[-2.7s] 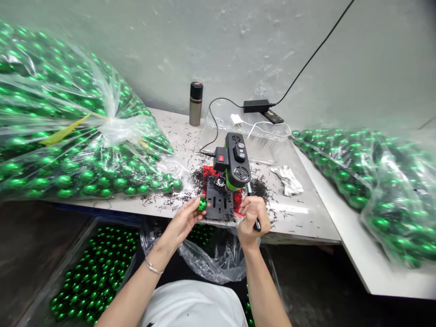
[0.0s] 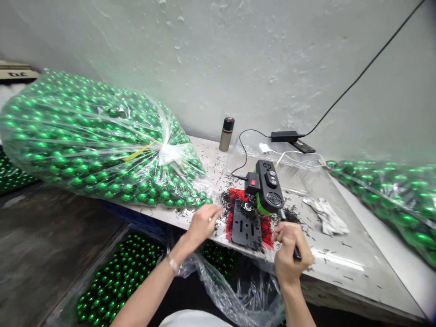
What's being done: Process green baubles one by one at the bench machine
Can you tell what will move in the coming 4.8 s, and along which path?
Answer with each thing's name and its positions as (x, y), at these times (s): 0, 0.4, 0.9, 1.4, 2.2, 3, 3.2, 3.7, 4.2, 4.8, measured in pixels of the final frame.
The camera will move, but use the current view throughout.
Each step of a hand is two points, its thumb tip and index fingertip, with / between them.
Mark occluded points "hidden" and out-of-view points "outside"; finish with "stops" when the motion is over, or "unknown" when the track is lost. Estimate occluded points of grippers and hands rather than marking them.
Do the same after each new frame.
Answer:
black machine lever handle: (293, 243) (292, 245) (289, 247) (289, 248) (288, 247) (288, 249) (286, 249) (277, 250) (290, 249) (292, 246)
shiny green bauble: hidden hidden hidden (205, 181) (222, 206) (247, 223) (248, 224) (248, 226) (247, 224) hidden
shiny green bauble: hidden hidden (216, 202) (204, 190) (213, 214) hidden hidden hidden hidden (222, 278)
left hand: (221, 213)/(226, 213) (210, 202)/(208, 198) (220, 210)/(217, 195) (215, 181)/(211, 185) (221, 203)/(222, 203) (249, 228)/(248, 216) (249, 229)/(248, 218) (250, 231)/(247, 219) (249, 229)/(246, 218) (228, 264)/(231, 267)
right hand: (285, 230)/(277, 243) (284, 230)/(275, 241) (283, 233)/(273, 242) (282, 234)/(273, 244) (282, 235)/(273, 244) (280, 235)/(272, 244) (279, 238)/(270, 245) (273, 247)/(263, 249) (284, 236)/(274, 245) (284, 232)/(275, 243)

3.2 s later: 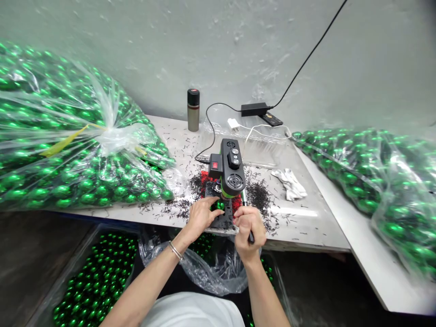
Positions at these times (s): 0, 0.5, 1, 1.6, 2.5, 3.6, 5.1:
black machine lever handle: (249, 228) (244, 228) (253, 227) (253, 225) (252, 228) (239, 227) (252, 227)
shiny green bauble: hidden hidden hidden (198, 259) (215, 204) (220, 206) hidden
left hand: (222, 210)/(220, 198) (222, 211)/(219, 200) (221, 210)/(218, 199) (202, 246)/(206, 247) (217, 208)/(215, 197) (225, 210)/(222, 201) (177, 163)/(173, 162)
right hand: (243, 218)/(235, 227) (239, 226)/(231, 228) (247, 215)/(239, 225) (247, 212)/(238, 224) (243, 215)/(237, 226) (233, 223)/(229, 228) (246, 214)/(238, 226)

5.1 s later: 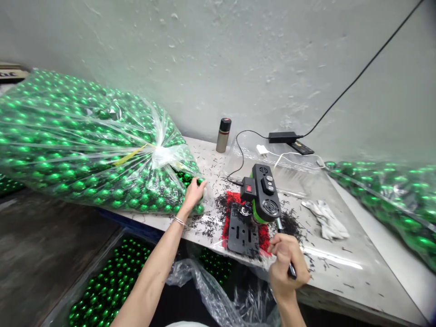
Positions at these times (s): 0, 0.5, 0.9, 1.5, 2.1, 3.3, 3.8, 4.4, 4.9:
black machine lever handle: (288, 261) (287, 260) (289, 259) (288, 260) (288, 261) (296, 259) (290, 259) (300, 255) (298, 257)
shiny green bauble: (200, 182) (194, 181) (222, 215) (241, 230) (246, 228) (245, 231) hidden hidden hidden
shiny green bauble: hidden (191, 189) (214, 226) hidden hidden hidden (225, 289) (231, 218) (242, 227)
left hand: (206, 181)/(203, 179) (191, 179)/(196, 179) (222, 213)/(222, 209) (245, 234)/(245, 224) (250, 233)/(245, 226) (250, 238)/(244, 229) (235, 287)/(232, 281) (237, 221)/(232, 215) (244, 233)/(242, 222)
right hand: (280, 244)/(272, 256) (280, 244)/(272, 257) (281, 244)/(271, 255) (279, 245)/(271, 255) (279, 245)/(272, 256) (284, 242)/(276, 253) (280, 244)/(273, 257) (288, 236)/(280, 250) (286, 237)/(277, 245)

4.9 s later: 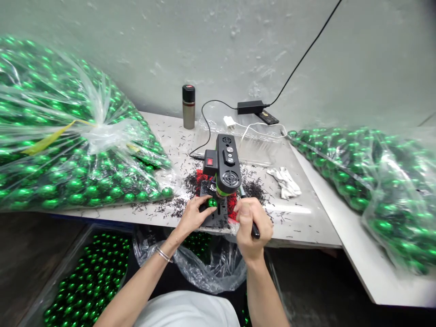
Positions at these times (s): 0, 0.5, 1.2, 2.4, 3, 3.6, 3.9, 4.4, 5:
black machine lever handle: (252, 223) (243, 228) (235, 226) (247, 226) (245, 227) (246, 226) (247, 226) (244, 227) (233, 225)
shiny green bauble: hidden hidden hidden hidden (169, 179) (208, 200) (213, 203) (216, 204) (217, 204)
shiny green bauble: hidden hidden hidden hidden (161, 191) (201, 214) hidden hidden hidden
left hand: (213, 207)/(212, 198) (217, 208)/(216, 199) (217, 207)/(217, 198) (173, 167)/(172, 162) (167, 176)/(169, 174) (213, 201)/(207, 195) (214, 207)/(213, 197) (216, 208)/(214, 198) (217, 209)/(215, 201)
right hand: (243, 207)/(234, 216) (238, 218)/(231, 227) (233, 223)/(226, 228) (241, 212)/(233, 224) (240, 214)/(232, 226) (239, 212)/(231, 224) (239, 213)/(232, 225) (238, 217)/(230, 227) (229, 223)/(223, 227)

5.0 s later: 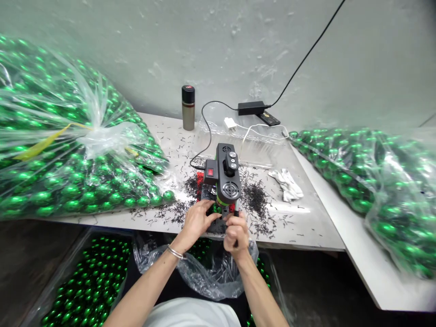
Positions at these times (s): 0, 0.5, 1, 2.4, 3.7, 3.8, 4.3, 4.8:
black machine lever handle: (236, 233) (256, 236) (251, 238) (249, 237) (241, 235) (241, 235) (260, 228) (252, 235)
shiny green bauble: (219, 209) (214, 243) hidden hidden hidden hidden hidden hidden
shiny green bauble: hidden hidden (191, 264) (208, 210) (218, 209) (217, 209) (214, 221) hidden
left hand: (219, 214)/(217, 205) (217, 244)/(215, 242) (199, 267)/(201, 249) (212, 213)/(209, 204) (219, 213)/(218, 204) (219, 213)/(218, 204) (219, 230)/(217, 215) (177, 196)/(183, 194)
right hand: (233, 231)/(226, 234) (247, 220)/(239, 232) (243, 222)/(236, 234) (242, 225)/(235, 235) (239, 234)/(230, 235) (238, 232)/(229, 234) (250, 215)/(242, 229) (248, 221)/(238, 232)

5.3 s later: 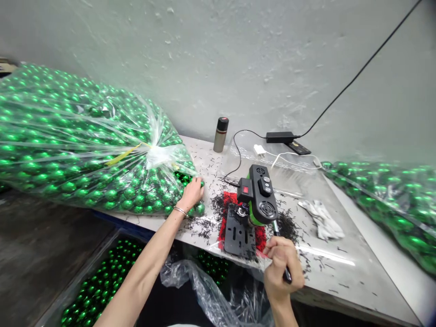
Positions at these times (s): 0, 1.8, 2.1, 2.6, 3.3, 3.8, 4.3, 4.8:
black machine lever handle: (284, 265) (288, 262) (288, 261) (287, 263) (286, 265) (273, 263) (266, 260) (290, 262)
shiny green bauble: hidden outside (237, 285) (223, 234) (240, 229) (242, 231) (243, 231) (232, 267)
left hand: (202, 187)/(204, 183) (282, 316)/(281, 321) (242, 269)/(249, 270) (223, 227)/(224, 231) (243, 234)/(241, 224) (246, 236)/(244, 226) (246, 236)/(244, 225) (235, 279)/(234, 254)
right hand: (277, 249)/(268, 261) (275, 244)/(270, 256) (275, 244)/(270, 255) (276, 245)/(271, 257) (274, 249)/(267, 257) (268, 257)/(260, 261) (263, 255)/(257, 262) (282, 242)/(273, 256)

